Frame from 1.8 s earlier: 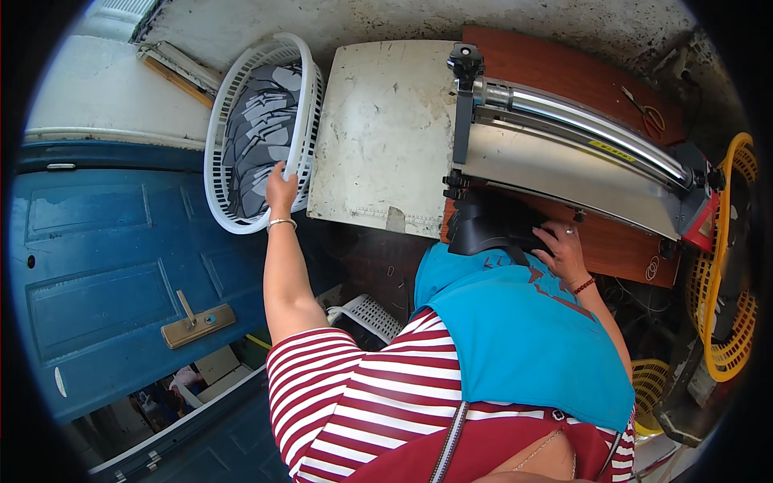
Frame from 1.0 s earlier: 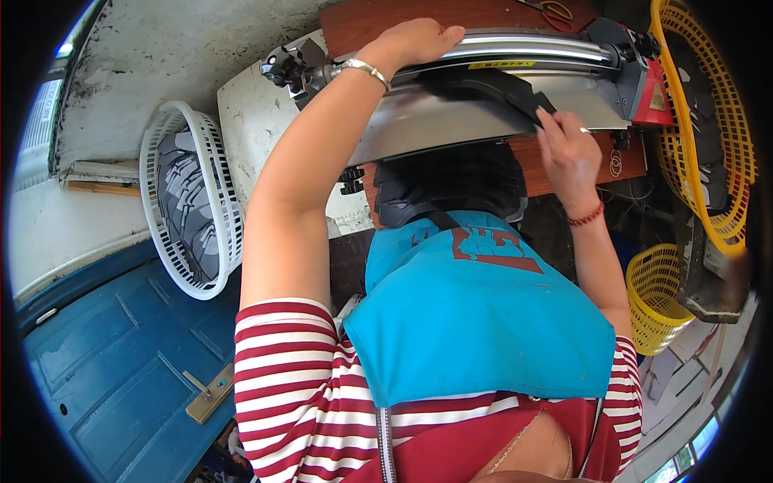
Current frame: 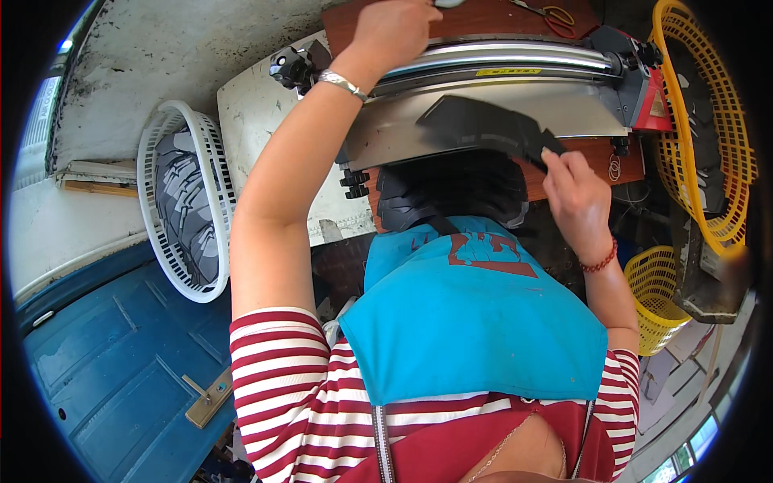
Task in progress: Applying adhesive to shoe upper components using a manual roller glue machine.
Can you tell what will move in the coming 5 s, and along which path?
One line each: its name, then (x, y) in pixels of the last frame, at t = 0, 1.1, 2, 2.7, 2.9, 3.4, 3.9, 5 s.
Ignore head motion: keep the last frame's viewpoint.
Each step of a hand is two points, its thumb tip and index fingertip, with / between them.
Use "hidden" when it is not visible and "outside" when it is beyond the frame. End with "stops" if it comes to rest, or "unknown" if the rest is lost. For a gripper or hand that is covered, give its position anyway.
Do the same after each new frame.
black and gray shoe upper piece: hidden (461, 179) (516, 10) hidden hidden hidden hidden hidden
black and gray shoe upper piece: hidden hidden (454, 179) (537, 81) (499, 15) hidden hidden hidden
black and gray shoe upper piece: hidden hidden hidden hidden hidden (504, 94) (506, 17) hidden
left hand: (437, 11)/(435, 5) (439, 13)/(428, 9) outside (449, 17)/(438, 10) outside (452, 37)/(441, 44) outside outside
right hand: (544, 174)/(537, 155) (511, 188)/(508, 178) (508, 194)/(507, 187) (470, 181)/(472, 176) (474, 182)/(474, 175) (534, 134)/(537, 128) (473, 182)/(474, 172) (469, 190)/(470, 184)

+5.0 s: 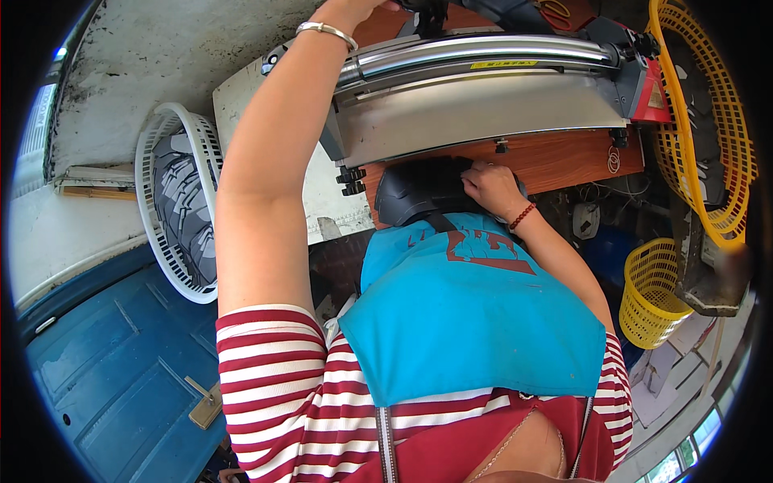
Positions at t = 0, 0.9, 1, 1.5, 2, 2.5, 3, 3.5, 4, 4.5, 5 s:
black and gray shoe upper piece: (441, 179) (523, 79) (480, 22) hidden hidden hidden hidden hidden hidden hidden hidden
black and gray shoe upper piece: hidden hidden hidden (469, 161) (519, 77) (499, 1) hidden hidden hidden hidden hidden
black and gray shoe upper piece: hidden hidden hidden hidden hidden (452, 157) (517, 83) outside (95, 160) (204, 255) hidden
left hand: outside (422, 22)/(419, 14) (418, 9)/outside (408, 3)/outside (423, 23)/(417, 14) outside (419, 29)/(422, 20) outside (75, 196)/(53, 193) (224, 245)/(214, 240) (382, 60)/(392, 38)
right hand: (464, 185)/(464, 179) (446, 205)/(443, 188) (446, 205)/(443, 192) (528, 180)/(526, 169) (451, 187)/(451, 174) (519, 181)/(514, 170) (498, 153)/(492, 143) (458, 207)/(453, 191) (457, 195)/(453, 189) (469, 201)/(464, 194) (530, 146)/(527, 134)

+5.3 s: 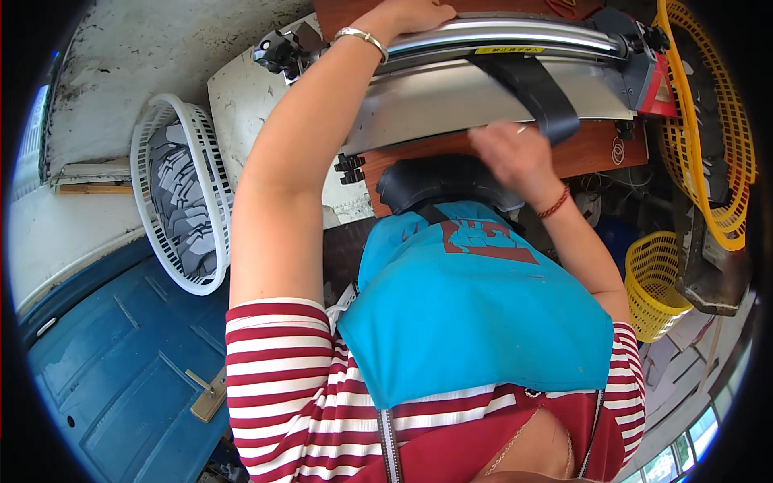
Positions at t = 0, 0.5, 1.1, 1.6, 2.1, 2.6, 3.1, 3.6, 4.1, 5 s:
black and gray shoe upper piece: (525, 78) (520, 9) hidden hidden hidden hidden hidden hidden hidden hidden
black and gray shoe upper piece: hidden (436, 176) (535, 73) (526, 5) hidden hidden hidden hidden hidden hidden
black and gray shoe upper piece: hidden hidden hidden (447, 164) (537, 74) (531, 4) hidden hidden hidden hidden
black and gray shoe upper piece: hidden hidden hidden hidden hidden (446, 182) (486, 91) (502, 88) (513, 68) hidden
left hand: (438, 11)/(431, 9) outside (429, 9)/outside outside (432, 18)/(419, 14) outside (443, 17)/(423, 25) (441, 18)/(424, 30) (450, 17)/(432, 28) outside
right hand: (476, 149)/(472, 135) (474, 189)/(469, 180) (471, 178)/(467, 160) (509, 179)/(505, 167) (466, 181)/(459, 167) (507, 183)/(503, 174) (480, 172)/(472, 159) (506, 132)/(501, 105) (511, 110)/(496, 86) (543, 147)/(534, 127)

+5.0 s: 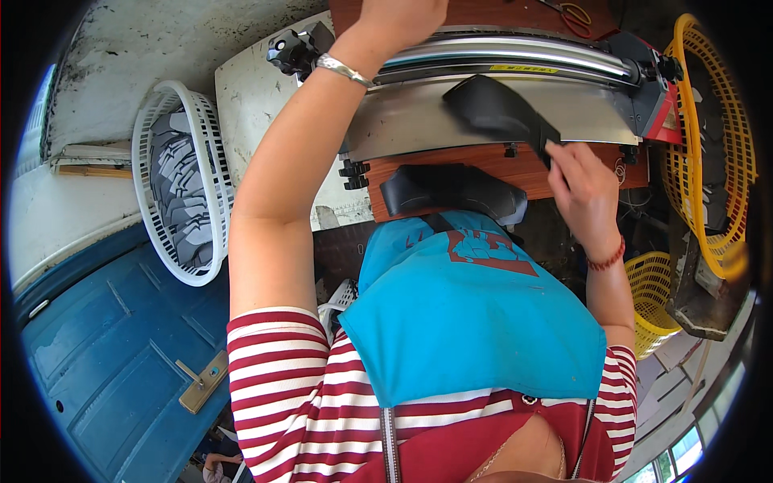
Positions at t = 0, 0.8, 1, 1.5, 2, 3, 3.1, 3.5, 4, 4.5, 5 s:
black and gray shoe upper piece: (505, 111) (538, 22) hidden hidden hidden hidden hidden hidden hidden hidden hidden
black and gray shoe upper piece: hidden (439, 190) (509, 123) (541, 89) (501, 10) outside outside outside outside outside (560, 15)
black and gray shoe upper piece: hidden hidden hidden hidden (448, 185) (478, 165) (508, 117) outside (468, 92) (400, 199) (400, 199)
left hand: outside outside outside (449, 23)/(432, 26) (449, 30)/(434, 23) outside outside outside unknown
right hand: (548, 166)/(542, 146) (486, 202)/(478, 192) (559, 173)/(552, 158) (491, 177)/(484, 165) (460, 212)/(454, 185) (548, 160)/(545, 151) (569, 126)/(565, 115) (608, 9)/(599, 0) outside outside outside

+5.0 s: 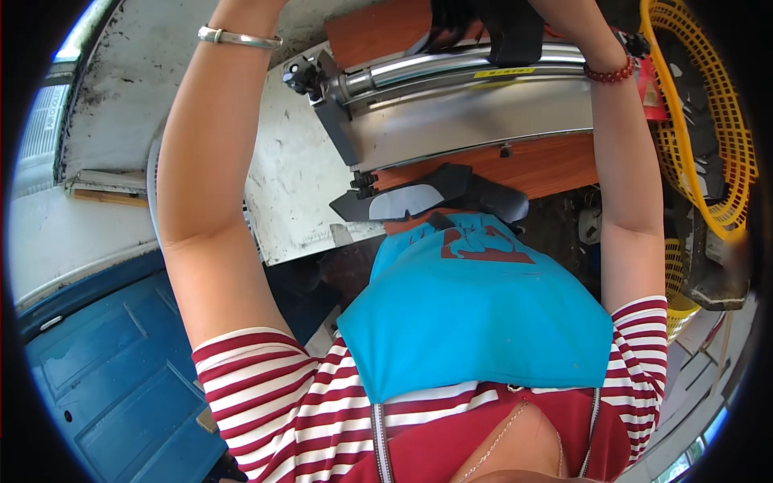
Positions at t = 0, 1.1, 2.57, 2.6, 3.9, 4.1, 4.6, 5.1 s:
black and gray shoe upper piece: (507, 24) (468, 48) hidden hidden hidden hidden hidden hidden
black and gray shoe upper piece: (405, 199) (398, 215) (505, 85) (476, 43) hidden hidden hidden hidden
black and gray shoe upper piece: (486, 196) (486, 196) (486, 196) (486, 196) (472, 36) outside (130, 69) (195, 276)
left hand: outside outside (415, 32)/(408, 29) (416, 24)/(412, 22) (420, 24)/(409, 24) outside (132, 65)/(126, 68) (224, 270)/(224, 270)
right hand: outside (412, 211)/(410, 200) (485, 205)/(476, 185) (481, 208)/(473, 188) (504, 165)/(499, 159) (501, 172)/(496, 165) (485, 185)/(478, 180) (455, 197)/(446, 192)

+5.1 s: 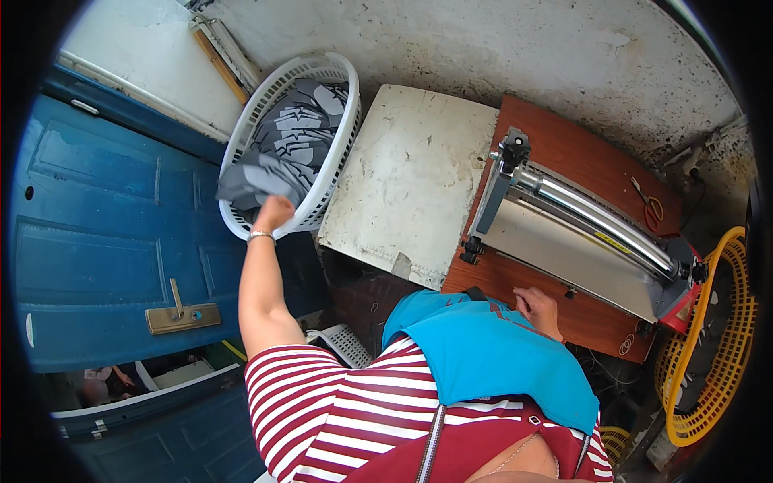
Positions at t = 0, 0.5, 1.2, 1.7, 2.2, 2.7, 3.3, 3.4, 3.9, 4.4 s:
stack of black and gray shoe upper pieces: hidden (697, 339) (697, 339) (706, 322) (704, 320) (699, 312) (702, 311) (709, 313) (687, 345) (684, 357)
left hand: (289, 200)/(289, 199) (346, 98)/(352, 91) (700, 296)/(705, 303) (682, 332)/(689, 335) (685, 339)/(691, 344) (674, 349)/(680, 350) (674, 352)/(679, 354) (673, 355)/(678, 355) (668, 361)/(673, 362) (658, 368)/(663, 366)
right hand: (519, 301)/(517, 293) (535, 315)/(536, 308) (691, 355)/(697, 338) (691, 348)/(701, 337) (686, 353)/(691, 340) (694, 332)/(701, 313) (698, 324)/(709, 307) (706, 325)/(717, 310) (682, 351)/(698, 321) (681, 360)/(697, 342)

